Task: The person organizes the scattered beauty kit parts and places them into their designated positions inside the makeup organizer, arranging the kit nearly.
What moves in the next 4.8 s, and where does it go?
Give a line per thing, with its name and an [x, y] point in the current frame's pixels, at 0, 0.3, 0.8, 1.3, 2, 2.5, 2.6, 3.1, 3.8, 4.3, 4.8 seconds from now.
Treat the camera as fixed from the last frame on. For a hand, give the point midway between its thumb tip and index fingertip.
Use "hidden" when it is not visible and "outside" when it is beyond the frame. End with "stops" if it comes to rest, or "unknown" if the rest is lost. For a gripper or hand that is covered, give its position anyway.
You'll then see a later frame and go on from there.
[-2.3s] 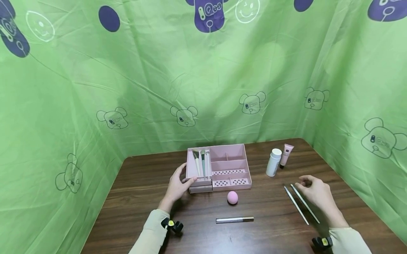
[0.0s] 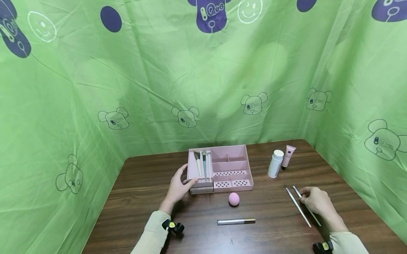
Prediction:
pale blue slim makeup brush: [307, 206] [307, 205] [302, 200] [290, 193] [278, 185] [267, 178] [265, 176] [254, 171] [238, 163] [230, 159] [218, 159]
right hand: [302, 198] [302, 197] [296, 192] [286, 186] [273, 177] [264, 170] [262, 169] [250, 164] [233, 156] [226, 152] [212, 152]

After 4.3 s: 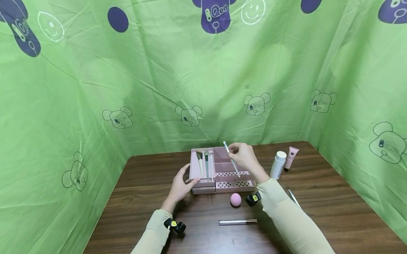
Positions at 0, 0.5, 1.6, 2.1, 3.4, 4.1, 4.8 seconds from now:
pale blue slim makeup brush: [231, 159] [219, 158] [208, 161] stops
right hand: [227, 152] [214, 151] [209, 148] [210, 148] [234, 153] [252, 160] [273, 170]

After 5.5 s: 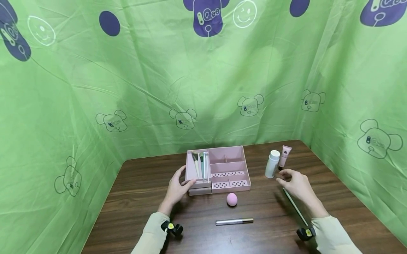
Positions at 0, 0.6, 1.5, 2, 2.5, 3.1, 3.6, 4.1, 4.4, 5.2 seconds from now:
white slim makeup brush with dark tip: [296, 207] [296, 207] [296, 206] [296, 206] [295, 205] [280, 195] [271, 188] [261, 183] [256, 180] [239, 171]
right hand: [279, 178] [283, 184] [288, 193] [290, 196] [289, 195] [274, 184] [266, 177] [256, 172] [251, 170] [234, 160]

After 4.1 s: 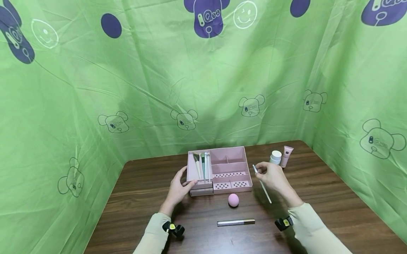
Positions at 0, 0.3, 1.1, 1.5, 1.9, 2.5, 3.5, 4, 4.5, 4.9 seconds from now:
white slim makeup brush with dark tip: [262, 183] [257, 181] [241, 172] [235, 168] [229, 164] [214, 159] [201, 164] stops
right hand: [257, 173] [252, 170] [235, 161] [230, 158] [223, 153] [209, 148] [204, 147] [207, 149] [213, 151] [218, 156]

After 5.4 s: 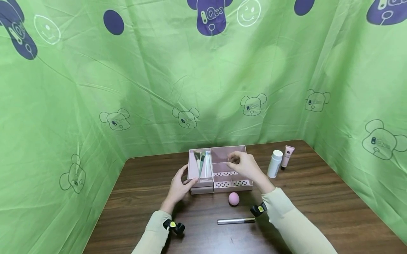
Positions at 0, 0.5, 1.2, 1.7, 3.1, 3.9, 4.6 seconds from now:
silver cosmetic pen: [236, 221] [236, 221] [236, 221] [236, 221] [236, 221] [237, 221] [239, 210]
right hand: [227, 162] [235, 172] [241, 181] [242, 190] [243, 218] [245, 223] [247, 211]

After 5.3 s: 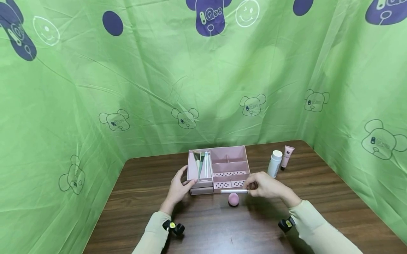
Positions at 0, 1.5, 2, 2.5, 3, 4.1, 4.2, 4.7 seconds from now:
silver cosmetic pen: [239, 191] [232, 166] [231, 166] [230, 172] stops
right hand: [247, 193] [238, 168] [237, 167] [237, 166] [237, 166] [239, 173] [239, 174] [238, 178]

